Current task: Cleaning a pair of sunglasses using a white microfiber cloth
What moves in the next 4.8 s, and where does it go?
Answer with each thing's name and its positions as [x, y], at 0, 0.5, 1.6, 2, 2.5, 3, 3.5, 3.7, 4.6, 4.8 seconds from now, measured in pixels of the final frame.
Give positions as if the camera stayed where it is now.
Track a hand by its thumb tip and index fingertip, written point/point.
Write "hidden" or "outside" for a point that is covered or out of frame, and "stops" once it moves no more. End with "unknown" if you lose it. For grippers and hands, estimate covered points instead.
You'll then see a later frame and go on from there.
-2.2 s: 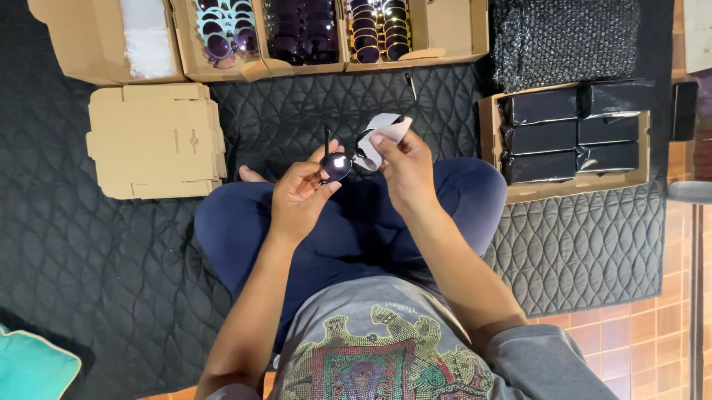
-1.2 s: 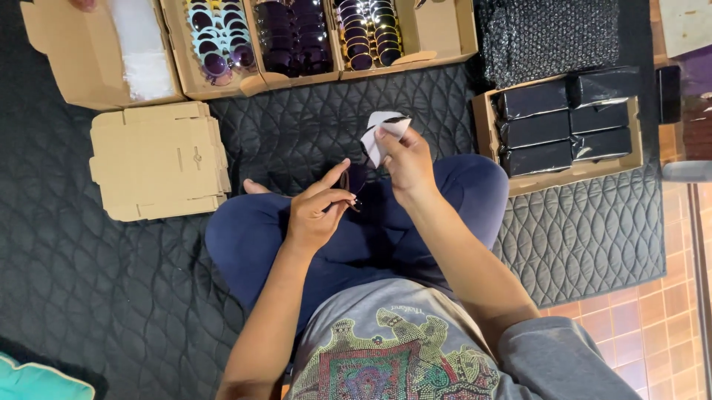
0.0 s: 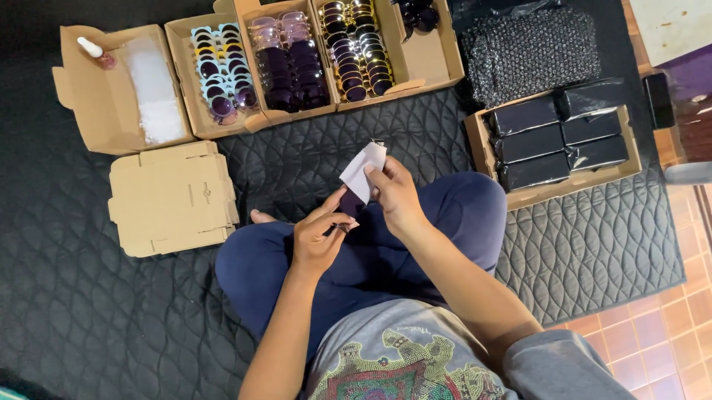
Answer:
black sunglasses: [359, 191] [361, 190] [354, 192] [356, 192] [355, 189] [357, 172] [350, 193] [355, 194] [354, 188] [359, 170]
white microfiber cloth: [363, 170] [364, 162] [356, 168] [360, 164] [358, 165] [344, 191] [355, 176] [360, 168] [358, 169] [348, 194]
right hand: [368, 168]/[367, 168] [367, 156]/[370, 157] [357, 165]/[358, 171] [361, 160]/[360, 167] [361, 165]/[359, 170] [341, 201]/[341, 203] [356, 177]/[357, 180] [356, 164]/[362, 164] [356, 172]/[357, 176] [337, 200]/[341, 200]

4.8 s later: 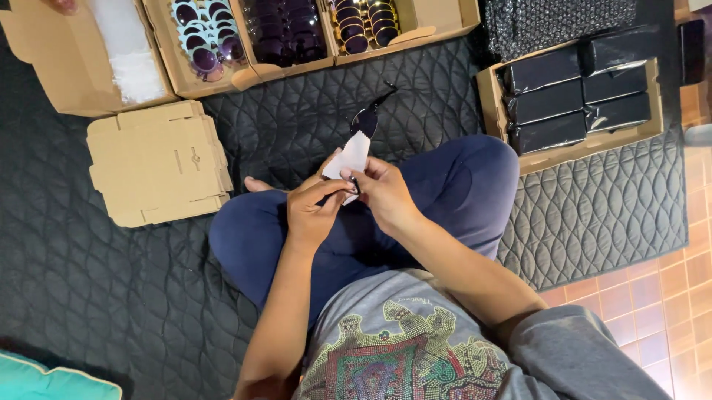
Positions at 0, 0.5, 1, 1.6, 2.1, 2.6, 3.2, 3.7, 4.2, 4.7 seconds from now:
black sunglasses: [360, 136] [360, 135] [356, 159] [343, 151] [351, 169] [352, 167] [357, 160] [370, 145] [358, 169] [357, 169]
white microfiber cloth: [348, 162] [351, 156] [372, 126] [372, 116] [363, 135] [365, 134] [374, 119] [359, 163] [373, 140] [374, 139]
left hand: [349, 185]/[353, 184] [350, 190]/[353, 190] [349, 192]/[344, 190] [310, 169]/[317, 176] [361, 182]/[338, 151] [352, 183]/[336, 156] [351, 183]/[337, 156] stops
right hand: [337, 169]/[340, 169] [345, 161]/[348, 159] [375, 117]/[364, 128] [374, 111]/[371, 113] [352, 135]/[363, 128] [356, 131]/[364, 129] [375, 111]/[370, 115] [350, 164]/[347, 162] [365, 133]/[370, 128] [370, 138]/[374, 132]

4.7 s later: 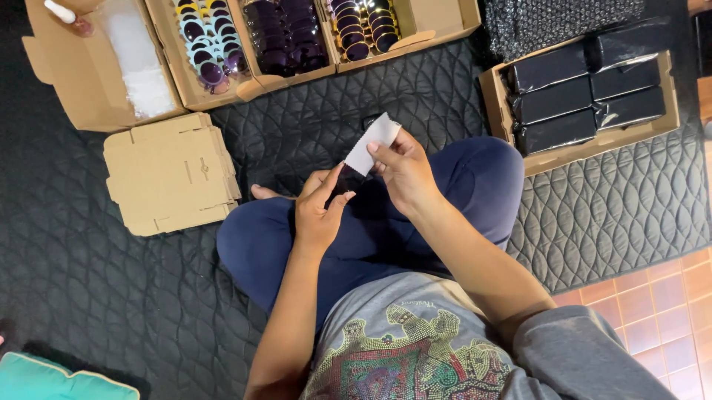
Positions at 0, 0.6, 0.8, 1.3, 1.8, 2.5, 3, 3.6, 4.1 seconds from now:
black sunglasses: [356, 173] [359, 170] [356, 172] [372, 146] [373, 144] [367, 143] [361, 142] stops
white microfiber cloth: [372, 143] [379, 143] [375, 145] [366, 170] [358, 167] [345, 176] [345, 182] [362, 166] [359, 160]
left hand: [351, 190]/[341, 162] [349, 190]/[340, 164] [349, 191]/[340, 165] [348, 191]/[339, 165] [348, 191]/[344, 174] [338, 189]/[343, 182] [338, 187]/[339, 173] stops
right hand: [367, 143]/[371, 137] [378, 138]/[375, 133] [371, 148]/[375, 136] [358, 168]/[361, 161] [350, 171]/[355, 162] [330, 181]/[339, 169] [330, 186]/[340, 176] [354, 167]/[353, 162] [348, 166]/[353, 161]

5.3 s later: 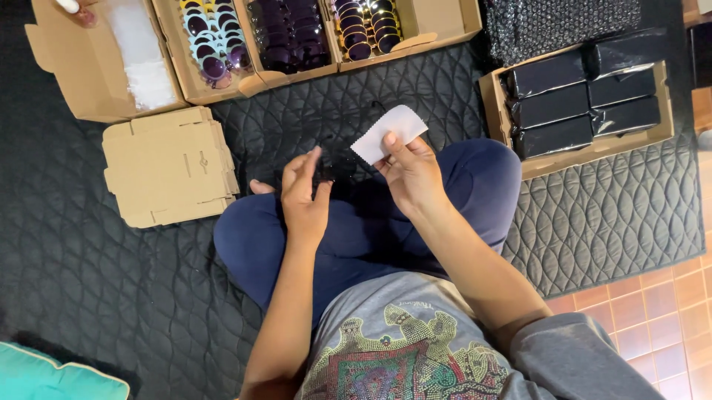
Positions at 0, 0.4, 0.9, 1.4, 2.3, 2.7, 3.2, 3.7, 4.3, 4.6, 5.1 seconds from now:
black sunglasses: [347, 159] [319, 172] [321, 181] [315, 182] stops
white microfiber cloth: [388, 132] [353, 175] [343, 188] [349, 181] [382, 140] [379, 142] [361, 163] [360, 164] [357, 155] [354, 156] [359, 151]
left hand: [327, 180]/[317, 148] [310, 163]/[305, 147] [311, 167]/[302, 147] [310, 169]/[296, 151] [314, 172]/[294, 151] [315, 172]/[299, 153] [312, 170]/[298, 153] [310, 166]/[298, 154] stops
right hand: [385, 131]/[386, 129] [343, 188]/[350, 172] [338, 198]/[335, 181] [341, 179]/[340, 173] [382, 128]/[378, 130] [381, 131]/[375, 128] [353, 161]/[353, 153] [353, 160]/[351, 152] [355, 155]/[356, 143] [351, 158]/[351, 149] [353, 156]/[358, 147]

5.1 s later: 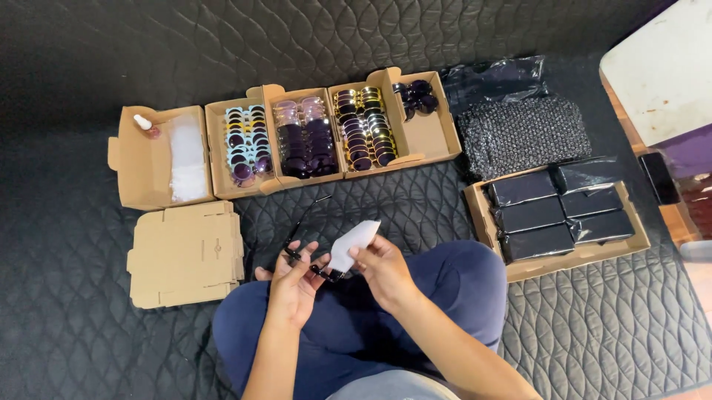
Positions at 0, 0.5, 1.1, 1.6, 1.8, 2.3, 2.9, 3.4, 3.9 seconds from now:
black sunglasses: [313, 267] [316, 268] [317, 268] [316, 267] [315, 268] [337, 259] [348, 257] [355, 255] [353, 250]
white microfiber cloth: [353, 243] [370, 219] [366, 222] [352, 244] [369, 221] [367, 231] [372, 223] [364, 228] [353, 250]
left hand: [306, 254]/[297, 245] [312, 256]/[301, 245] [311, 256]/[300, 246] [309, 254]/[301, 246] [309, 255]/[301, 247] [301, 252]/[306, 254] [338, 273]/[329, 268] [355, 291]/[351, 288] [357, 286]/[352, 279]
right hand: [347, 248]/[351, 240] [372, 214]/[369, 216] [369, 219]/[365, 221] [350, 241]/[349, 238] [371, 216]/[368, 219] [366, 238]/[366, 231] [370, 229]/[371, 225] [368, 235]/[368, 236] [351, 262]/[351, 263]

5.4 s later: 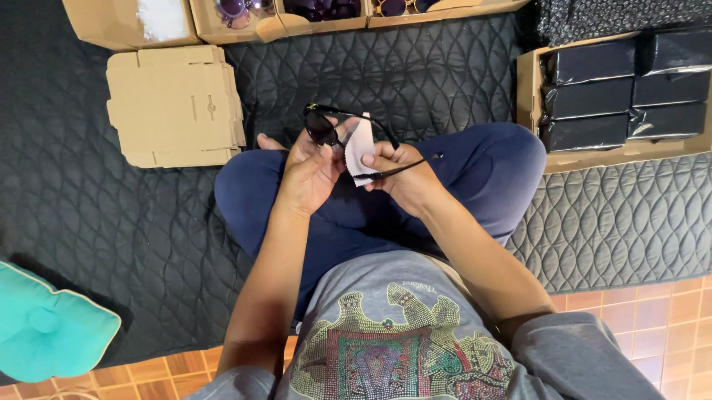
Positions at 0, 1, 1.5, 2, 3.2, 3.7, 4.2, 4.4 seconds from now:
black sunglasses: [336, 140] [322, 132] [322, 132] [315, 130] [326, 137] [332, 138] stops
white microfiber cloth: [359, 148] [383, 135] [387, 125] [382, 133] [373, 124] [395, 104] [415, 89] [379, 130]
left hand: [330, 146]/[334, 120] [316, 130]/[302, 122] [318, 130]/[302, 126] [312, 129]/[295, 125] [322, 132]/[312, 123] [323, 134]/[316, 127] stops
right hand: [361, 159]/[361, 160] [388, 151]/[379, 138] [388, 133]/[382, 134] [396, 137]/[383, 138] [365, 136]/[366, 124] [387, 112]/[386, 103] [408, 94]/[403, 89] [376, 131]/[370, 127]

